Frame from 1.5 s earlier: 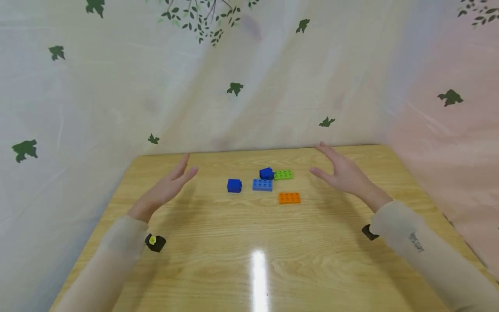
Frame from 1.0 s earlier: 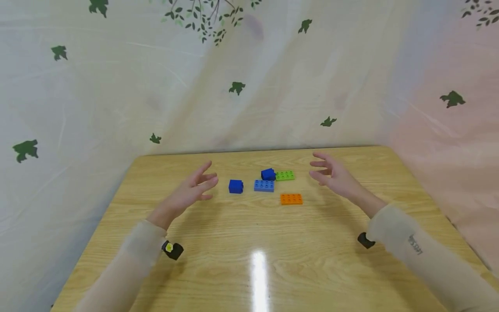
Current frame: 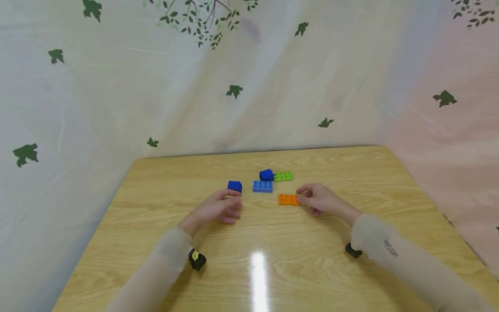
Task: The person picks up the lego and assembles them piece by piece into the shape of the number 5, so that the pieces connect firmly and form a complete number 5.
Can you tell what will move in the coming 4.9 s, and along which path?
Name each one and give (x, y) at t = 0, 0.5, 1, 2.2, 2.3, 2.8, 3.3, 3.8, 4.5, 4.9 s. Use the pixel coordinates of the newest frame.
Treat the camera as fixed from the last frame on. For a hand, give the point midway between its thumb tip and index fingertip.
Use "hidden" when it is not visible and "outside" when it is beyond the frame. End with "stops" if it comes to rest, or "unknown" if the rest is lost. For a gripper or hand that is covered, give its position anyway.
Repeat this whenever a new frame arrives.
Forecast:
orange flat lego plate: (289, 199) (276, 207) (263, 210) stops
left hand: (241, 197) (250, 206) (251, 205) stops
right hand: (297, 196) (284, 204) (271, 207) (270, 206) (271, 202) (274, 166) (269, 173) (270, 174) (270, 171) (270, 175)

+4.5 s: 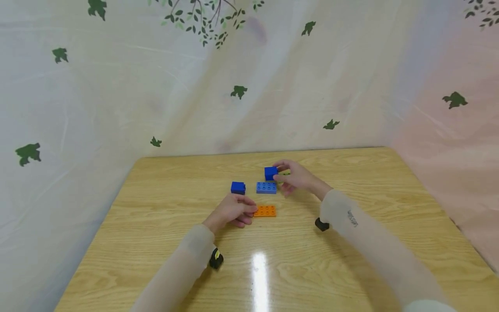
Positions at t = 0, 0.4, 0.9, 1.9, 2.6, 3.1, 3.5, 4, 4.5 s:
dark blue square lego brick: (271, 173) (271, 179) (273, 199) (271, 205) stops
right hand: (274, 172) (274, 176) (275, 195) (269, 205) (268, 206) (268, 206) (267, 206) (268, 206) (272, 189)

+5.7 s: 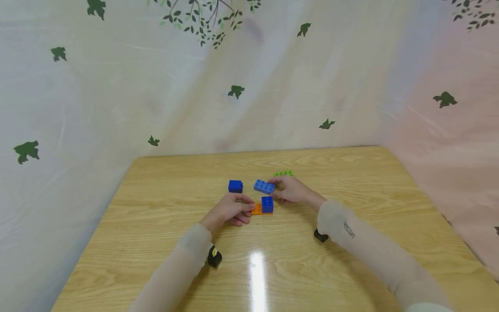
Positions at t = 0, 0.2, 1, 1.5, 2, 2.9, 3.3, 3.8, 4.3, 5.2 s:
light blue long lego brick: (264, 186) (265, 187) (264, 186) (261, 196) (261, 199) stops
left hand: (255, 205) (255, 205) (254, 188) (258, 195) (258, 197) (257, 200) (258, 202) (258, 202) (258, 202) (244, 178)
right hand: (269, 189) (271, 190) (271, 186) (268, 195) (268, 198) (268, 202) stops

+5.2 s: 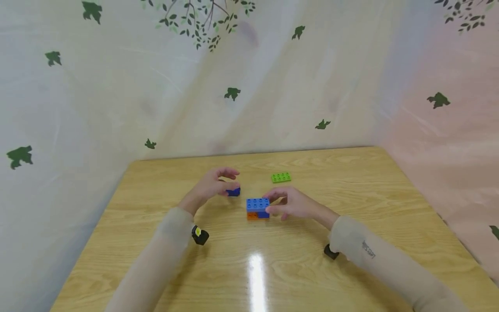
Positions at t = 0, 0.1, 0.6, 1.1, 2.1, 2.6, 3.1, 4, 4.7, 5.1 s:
dark blue square lego brick: (233, 191) (233, 191) (233, 188) (232, 189) (235, 189) (240, 188) (243, 190) (253, 198) stops
left hand: (241, 180) (240, 179) (238, 184) (238, 189) (239, 189) (242, 189) (244, 191) (253, 199) stops

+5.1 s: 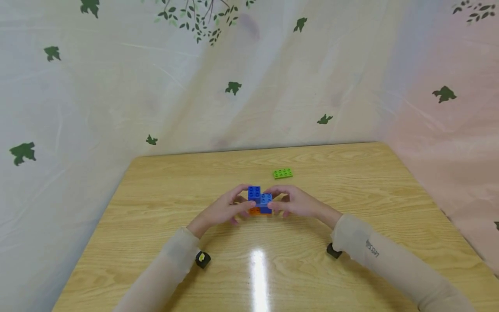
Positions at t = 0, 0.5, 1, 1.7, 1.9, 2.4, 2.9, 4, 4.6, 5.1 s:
lime green flat lego plate: (282, 173) (282, 173) (282, 173) (282, 173) (283, 175) (283, 178) (288, 176) (286, 178) (275, 179) (269, 183)
right hand: (267, 199) (267, 199) (267, 200) (268, 196) (274, 178) (283, 167) (288, 175) (287, 179) (276, 180) (269, 184)

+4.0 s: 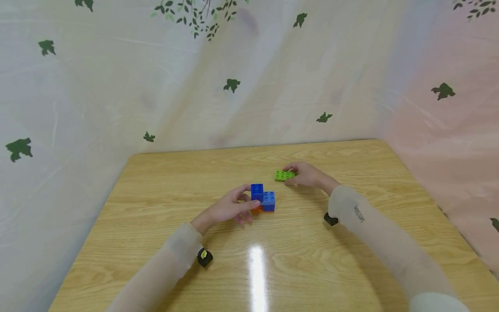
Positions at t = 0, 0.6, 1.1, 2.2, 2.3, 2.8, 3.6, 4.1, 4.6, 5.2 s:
lime green flat lego plate: (285, 175) (273, 177) (267, 180) (262, 187) stops
left hand: (260, 198) (259, 198) (259, 198) (258, 199) (258, 199) (258, 196) (255, 192) (255, 194) (255, 194) (253, 189)
right hand: (285, 176) (274, 178) (267, 182) (263, 189) (263, 190) (263, 190) (263, 191) (263, 191) (263, 190) (267, 186)

